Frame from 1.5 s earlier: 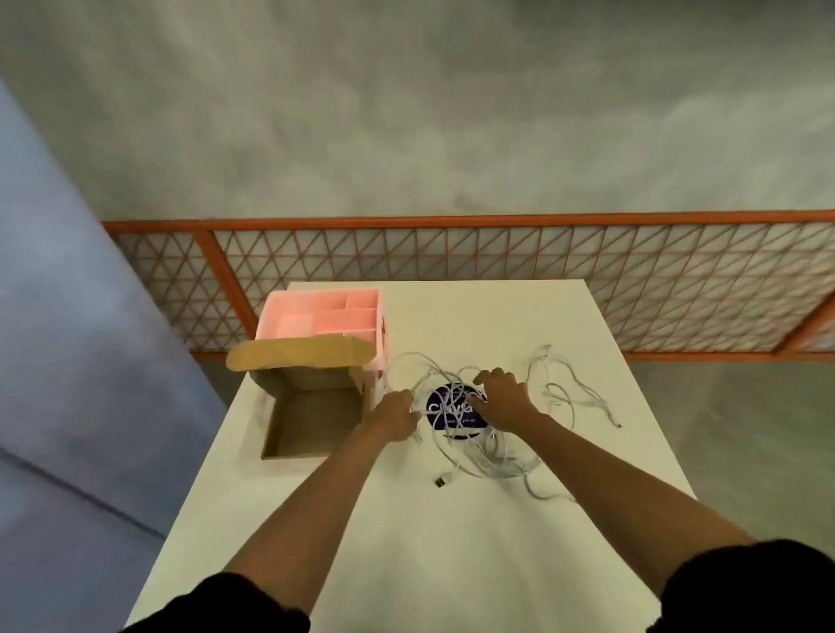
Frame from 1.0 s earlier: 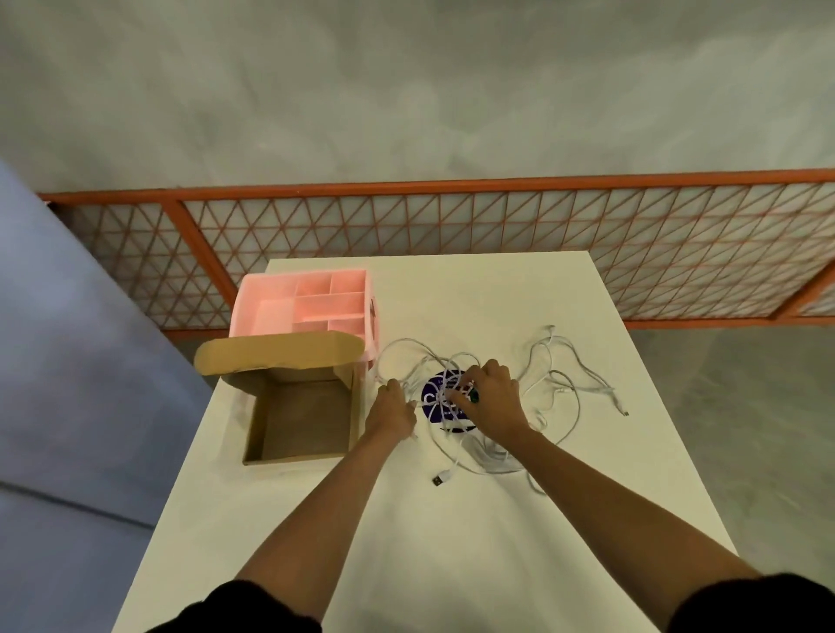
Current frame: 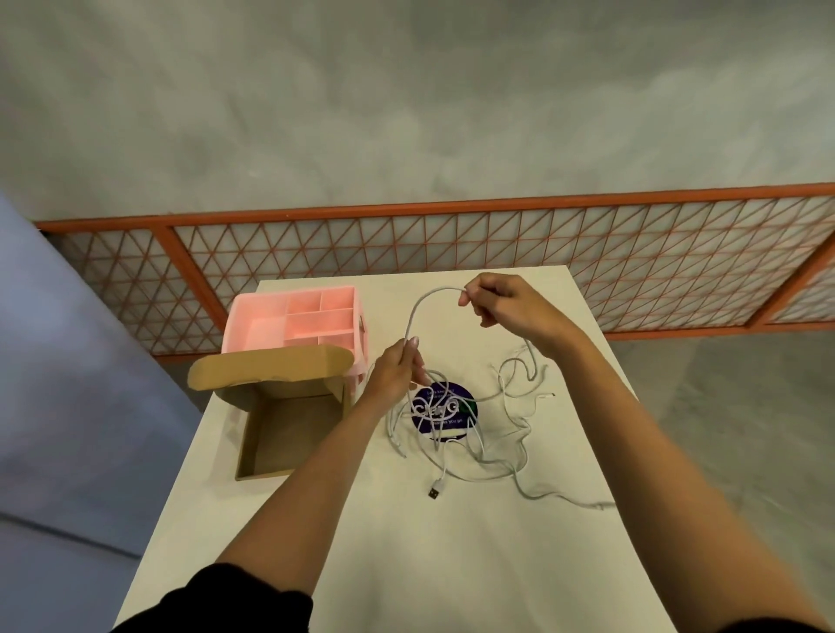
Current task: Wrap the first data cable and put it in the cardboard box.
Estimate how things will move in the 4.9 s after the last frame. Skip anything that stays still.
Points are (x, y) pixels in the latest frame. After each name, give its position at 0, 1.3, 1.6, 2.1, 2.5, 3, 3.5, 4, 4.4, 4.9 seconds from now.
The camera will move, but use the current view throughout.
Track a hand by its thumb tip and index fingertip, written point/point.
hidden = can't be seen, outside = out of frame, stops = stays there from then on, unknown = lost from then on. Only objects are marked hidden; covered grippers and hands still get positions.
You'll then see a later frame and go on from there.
white data cable: (467, 292) (510, 384) (515, 375) (469, 416) (455, 409) (426, 350) (425, 371) (427, 368) (421, 354) (406, 371)
left hand: (415, 340)/(422, 364) (431, 340)/(436, 369) (425, 359)/(426, 390) (397, 323)/(422, 316) (395, 348)/(418, 349) (411, 365)/(439, 377) (411, 365)/(415, 387) (409, 366)/(419, 383) (386, 342)/(428, 329) (392, 335)/(412, 313)
right hand: (470, 287)/(459, 307) (462, 331)/(460, 341) (489, 305)/(477, 322) (428, 383)/(428, 405) (422, 398)/(430, 415) (430, 305)/(435, 314) (444, 322)/(448, 352) (440, 314)/(445, 343) (445, 335)/(436, 358) (411, 413)/(432, 418)

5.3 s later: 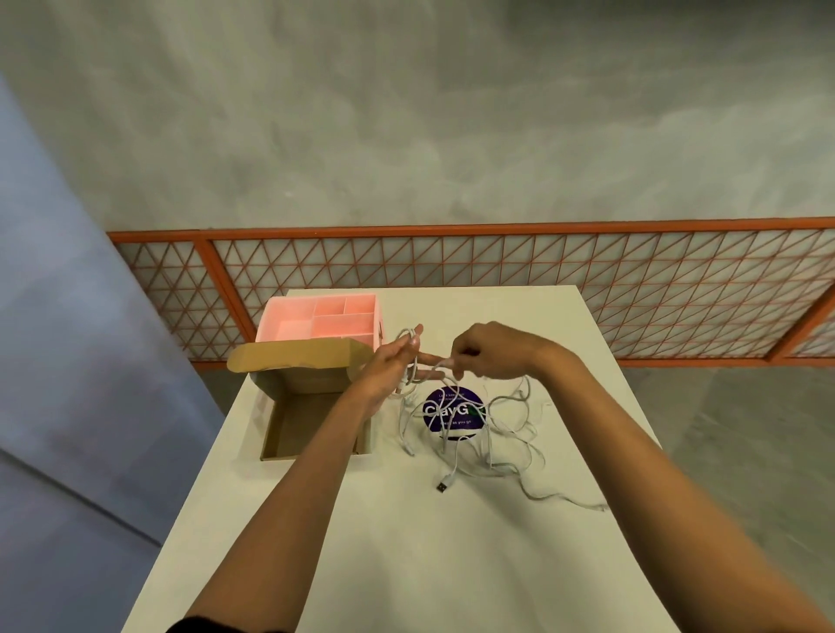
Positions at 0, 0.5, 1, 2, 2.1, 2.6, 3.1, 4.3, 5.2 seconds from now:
white data cable: (420, 363) (441, 359) (442, 360) (455, 370) (457, 374) (446, 368) (427, 347) (428, 364) (448, 368)
left hand: (420, 335)/(422, 323) (435, 340)/(447, 358) (421, 345)/(422, 362) (442, 354)/(441, 374) (442, 358)/(437, 381) (432, 349)/(433, 364) (406, 329)/(447, 321) (431, 345)/(446, 349) (433, 346)/(435, 366)
right hand: (451, 357)/(457, 376) (453, 323)/(451, 323) (449, 354)/(449, 372) (452, 333)/(467, 354) (449, 331)/(467, 355) (443, 350)/(452, 362) (468, 338)/(460, 357) (451, 359)/(464, 374) (453, 333)/(456, 362)

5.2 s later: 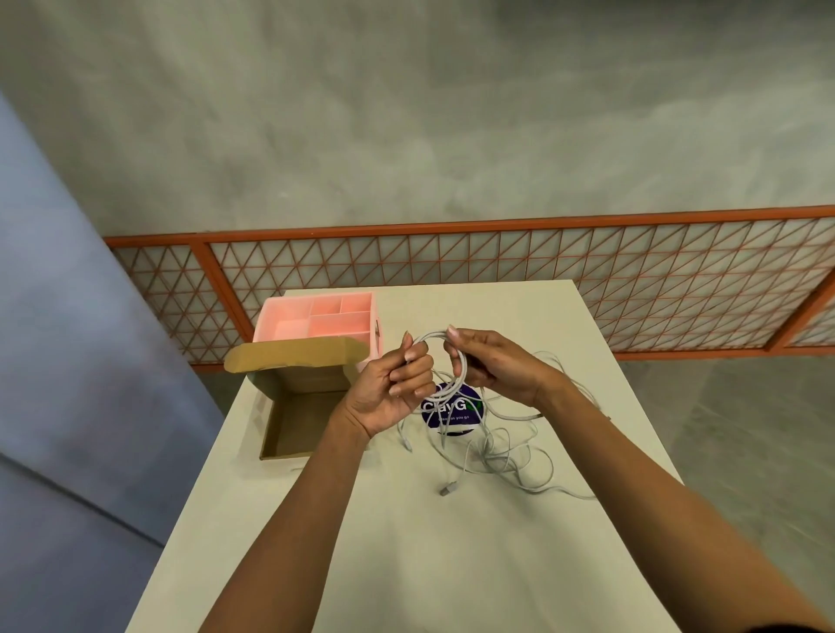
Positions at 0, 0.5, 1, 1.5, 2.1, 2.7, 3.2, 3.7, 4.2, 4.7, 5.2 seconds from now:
white data cable: (441, 363) (434, 355) (447, 361) (430, 352) (436, 364) (432, 352) (415, 351) (431, 372) (443, 378) (434, 373) (426, 373)
left hand: (426, 341)/(428, 361) (416, 334)/(420, 352) (432, 337)/(432, 363) (415, 329)/(420, 350) (410, 355)/(430, 373) (401, 325)/(417, 350) (387, 321)/(393, 344) (413, 335)/(415, 364) (433, 344)/(431, 373) (420, 340)/(419, 367) (417, 340)/(409, 366)
right hand: (445, 328)/(449, 357) (441, 340)/(435, 339) (452, 293)/(444, 304) (449, 325)/(425, 346) (445, 344)/(440, 356) (442, 331)/(437, 344) (456, 363)/(447, 372) (476, 320)/(471, 335) (474, 299)/(477, 311) (475, 293)/(478, 310) (479, 274)/(480, 298)

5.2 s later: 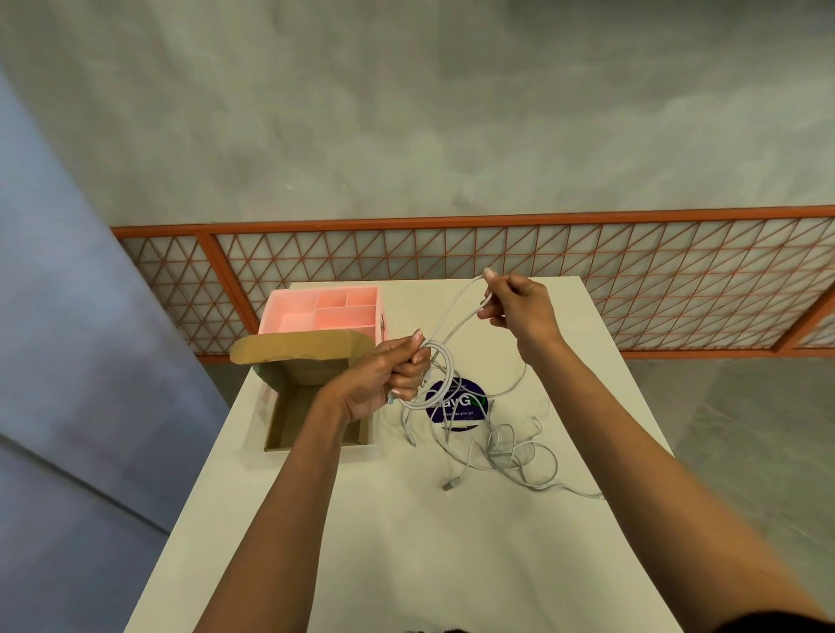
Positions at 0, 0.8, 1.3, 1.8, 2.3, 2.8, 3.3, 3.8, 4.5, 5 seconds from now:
white data cable: (432, 368) (436, 371) (433, 363) (422, 360) (419, 359) (422, 360) (415, 355) (423, 365) (426, 364) (433, 372)
left hand: (424, 334)/(415, 361) (428, 338)/(423, 362) (425, 333)/(424, 357) (408, 323)/(410, 349) (404, 324)/(407, 350) (417, 333)/(419, 354) (399, 329)/(406, 355) (411, 324)/(413, 345) (415, 335)/(419, 354) (445, 350)/(448, 347)
right hand: (488, 269)/(488, 294) (474, 307)/(467, 326) (443, 320)/(428, 351) (433, 379)/(439, 374) (433, 375)/(426, 377) (450, 329)/(430, 341) (475, 287)/(464, 299) (465, 351)/(468, 351) (467, 311)/(459, 325) (490, 295)/(479, 318)

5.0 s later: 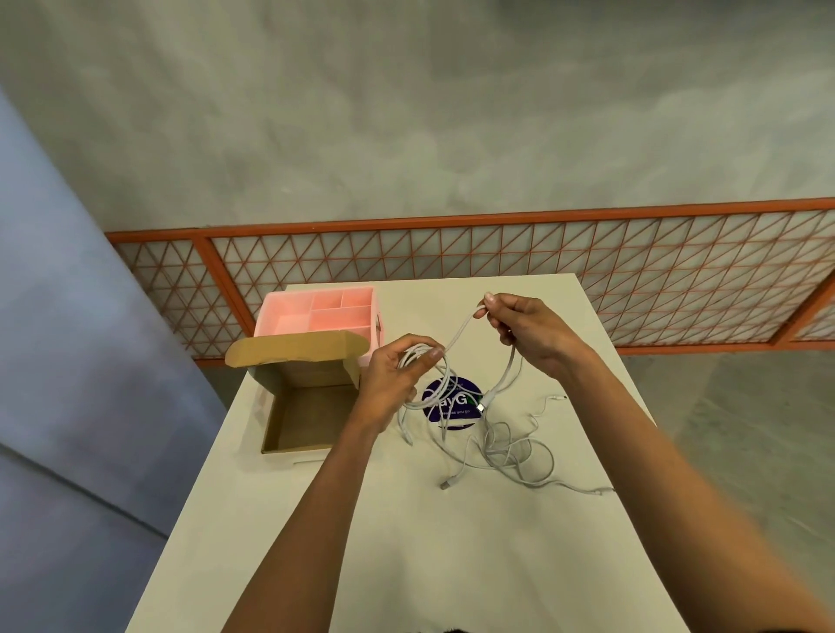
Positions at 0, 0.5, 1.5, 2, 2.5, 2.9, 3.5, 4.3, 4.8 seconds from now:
white data cable: (427, 371) (415, 352) (415, 354) (401, 359) (387, 361) (413, 363) (413, 350) stops
left hand: (439, 349)/(442, 346) (419, 326)/(421, 324) (421, 330)/(422, 332) (409, 337)/(409, 339) (389, 334)/(387, 334) (384, 335)/(398, 359) (410, 329)/(401, 334) (430, 330)/(416, 323) (431, 334)/(418, 332)
right hand: (482, 294)/(472, 317) (490, 340)/(479, 338) (429, 371)/(429, 359) (428, 346)/(416, 356) (457, 330)/(453, 347) (504, 300)/(493, 317) (512, 303)/(500, 313) (483, 318)/(473, 318) (471, 314)/(463, 313)

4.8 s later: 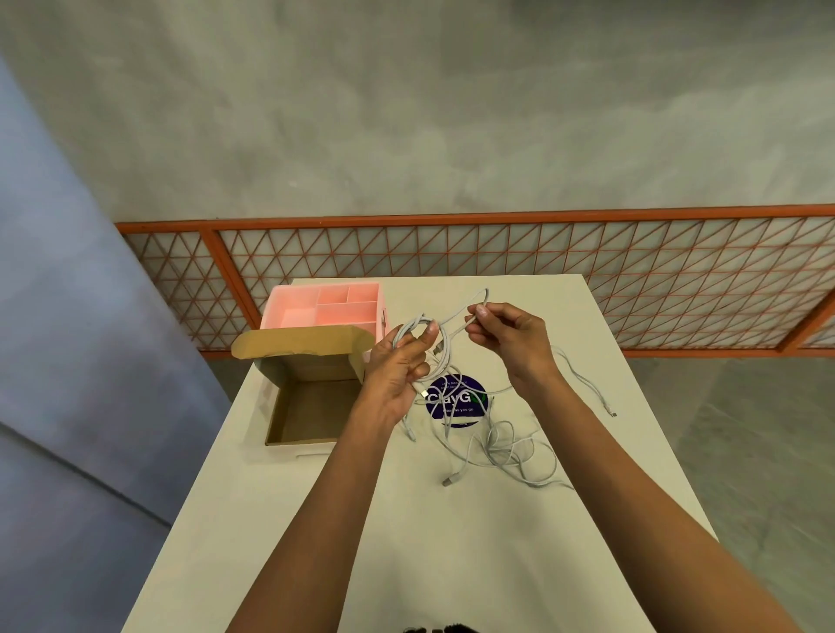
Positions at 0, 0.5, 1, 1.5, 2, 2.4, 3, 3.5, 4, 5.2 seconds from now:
white data cable: (424, 347) (425, 348) (399, 344) (383, 345) (386, 333) (391, 326) (432, 327) (428, 331) (420, 338) (401, 346)
left hand: (437, 331)/(424, 328) (438, 334)/(430, 329) (414, 324)/(399, 320) (395, 329)/(384, 326) (408, 337)/(384, 323) (409, 318)/(377, 323) (400, 295)/(401, 327) (443, 319)/(431, 314) (441, 330)/(404, 342) (418, 327)/(401, 324)
right hand: (478, 312)/(470, 310) (444, 333)/(429, 346) (432, 382)/(423, 369) (447, 371)/(429, 367) (489, 356)/(472, 354) (486, 345)/(481, 354) (479, 326)/(468, 328) (441, 337)/(440, 330) (450, 338)/(430, 337) (441, 411)/(433, 401)

